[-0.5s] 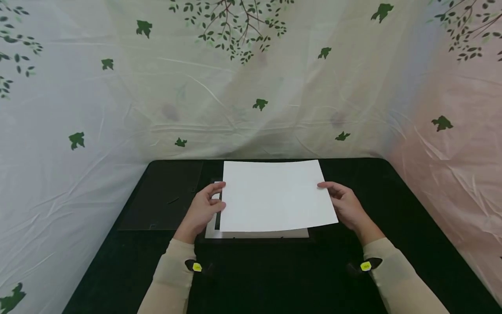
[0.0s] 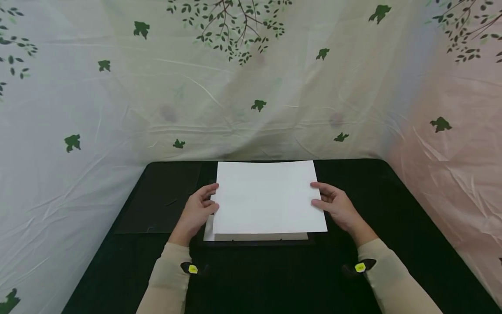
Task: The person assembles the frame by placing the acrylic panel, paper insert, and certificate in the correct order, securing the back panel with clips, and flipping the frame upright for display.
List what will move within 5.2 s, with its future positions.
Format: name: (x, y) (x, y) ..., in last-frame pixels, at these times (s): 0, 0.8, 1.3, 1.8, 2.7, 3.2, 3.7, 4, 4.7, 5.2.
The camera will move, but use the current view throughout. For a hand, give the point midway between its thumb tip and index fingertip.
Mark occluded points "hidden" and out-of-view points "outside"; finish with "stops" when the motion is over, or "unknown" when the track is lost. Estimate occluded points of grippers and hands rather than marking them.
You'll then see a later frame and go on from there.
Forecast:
white paper sheet: (268, 196) (259, 205) (257, 206) stops
left hand: (220, 194) (214, 197) (212, 199) (212, 202) (214, 206) (214, 206) (217, 208) (217, 208) (215, 205) (172, 206)
right hand: (311, 192) (298, 200) (296, 202) (296, 203) (294, 206) (297, 207) (297, 210) (296, 211) (297, 210) (295, 197)

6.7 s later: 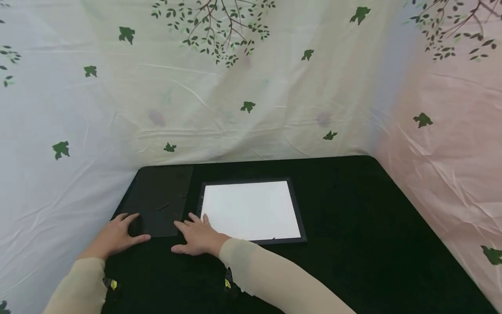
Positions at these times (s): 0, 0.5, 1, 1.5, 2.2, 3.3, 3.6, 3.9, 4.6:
black frame back panel with stand: (154, 200) (154, 199) (154, 198) (153, 199) (158, 198) (204, 200) (222, 203) (239, 206) (256, 209)
left hand: (144, 226) (146, 227) (145, 225) (141, 226) (145, 224) (181, 212) (192, 200) (194, 191) (208, 191)
right hand: (174, 235) (170, 235) (170, 227) (177, 218) (177, 216) (242, 202) (271, 201) (290, 200) (311, 199)

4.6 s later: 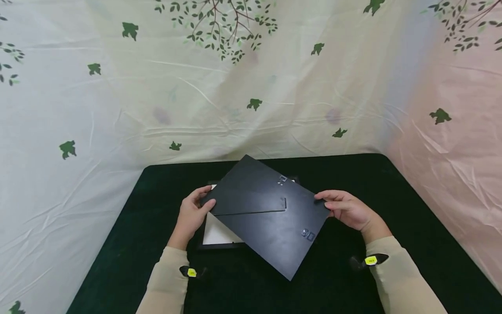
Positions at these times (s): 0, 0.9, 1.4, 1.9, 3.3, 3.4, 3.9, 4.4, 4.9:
black frame back panel with stand: (264, 210) (267, 199) (260, 187) (261, 191) (256, 207) stops
left hand: (214, 192) (225, 199) (219, 193) (223, 198) (219, 208) stops
right hand: (321, 200) (314, 175) (297, 186) (298, 189) (292, 199) (291, 198) (290, 198) (294, 199) (296, 201)

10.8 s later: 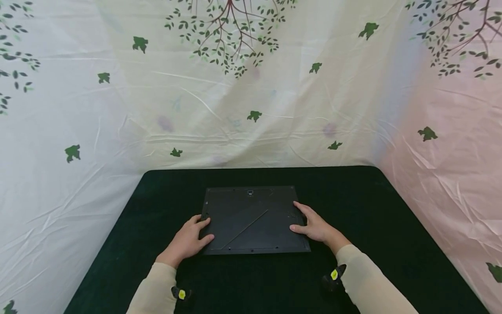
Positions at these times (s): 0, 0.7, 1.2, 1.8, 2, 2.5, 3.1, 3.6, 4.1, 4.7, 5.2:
right hand: (293, 213) (291, 214) (292, 213) (279, 229) stops

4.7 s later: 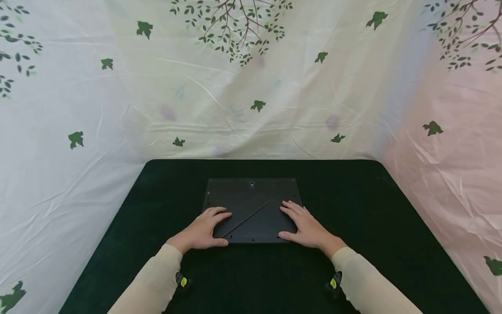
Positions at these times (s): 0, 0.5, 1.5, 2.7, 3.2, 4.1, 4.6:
right hand: (280, 220) (278, 220) (276, 220) (289, 213) (290, 216) unknown

